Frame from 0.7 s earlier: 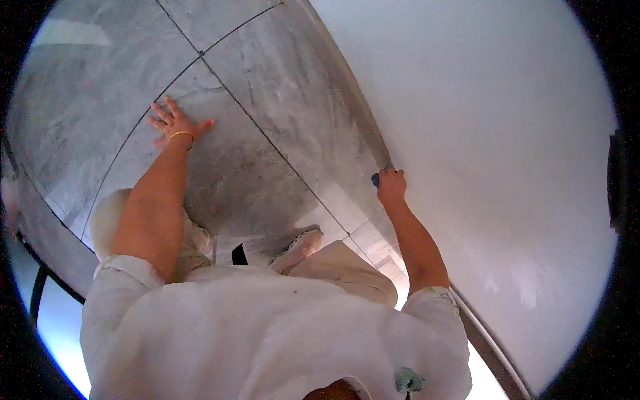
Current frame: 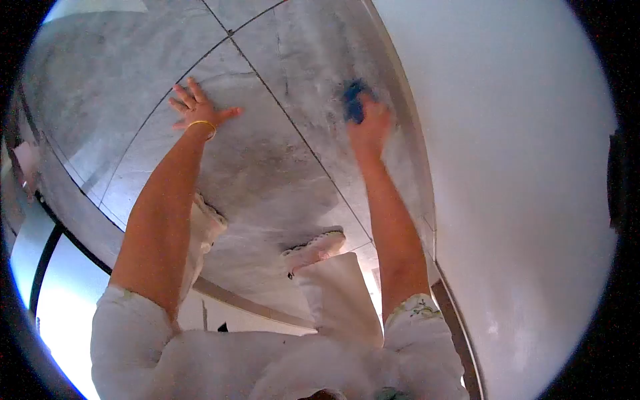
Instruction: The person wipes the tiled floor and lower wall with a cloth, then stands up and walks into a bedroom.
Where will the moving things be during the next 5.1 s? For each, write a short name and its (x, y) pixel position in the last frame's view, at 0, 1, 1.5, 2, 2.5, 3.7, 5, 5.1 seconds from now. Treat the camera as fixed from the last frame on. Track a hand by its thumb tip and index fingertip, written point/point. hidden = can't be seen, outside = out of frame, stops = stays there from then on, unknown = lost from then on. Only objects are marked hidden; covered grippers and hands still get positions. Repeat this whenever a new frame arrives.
left hand: (238, 111)/(189, 80) (145, 387)/(140, 373) unknown

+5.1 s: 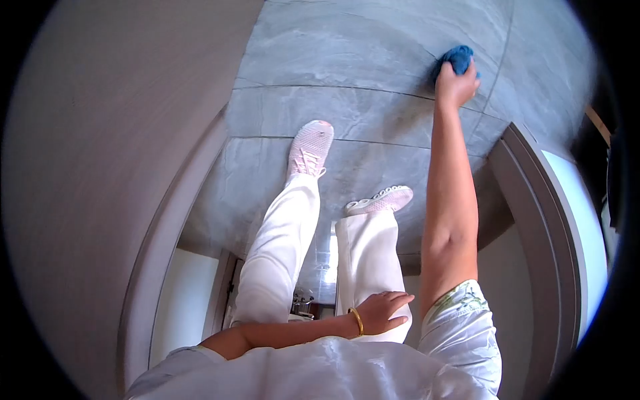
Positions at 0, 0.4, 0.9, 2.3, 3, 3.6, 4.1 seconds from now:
blue cleaning cloth: (456, 61) (250, 164) (248, 142) (437, 144) (503, 128) (509, 126) (521, 106)
left hand: (404, 318)/(409, 297) (388, 324)/(394, 306) (385, 321)/(392, 307) (400, 309)/(403, 291) (398, 306)/(402, 287) stops
right hand: (450, 66)/(467, 60) (258, 165)/(251, 153) (238, 153)/(240, 148) (440, 165)/(444, 145) (489, 142)/(503, 129) (499, 128)/(510, 121) (505, 110)/(517, 97)

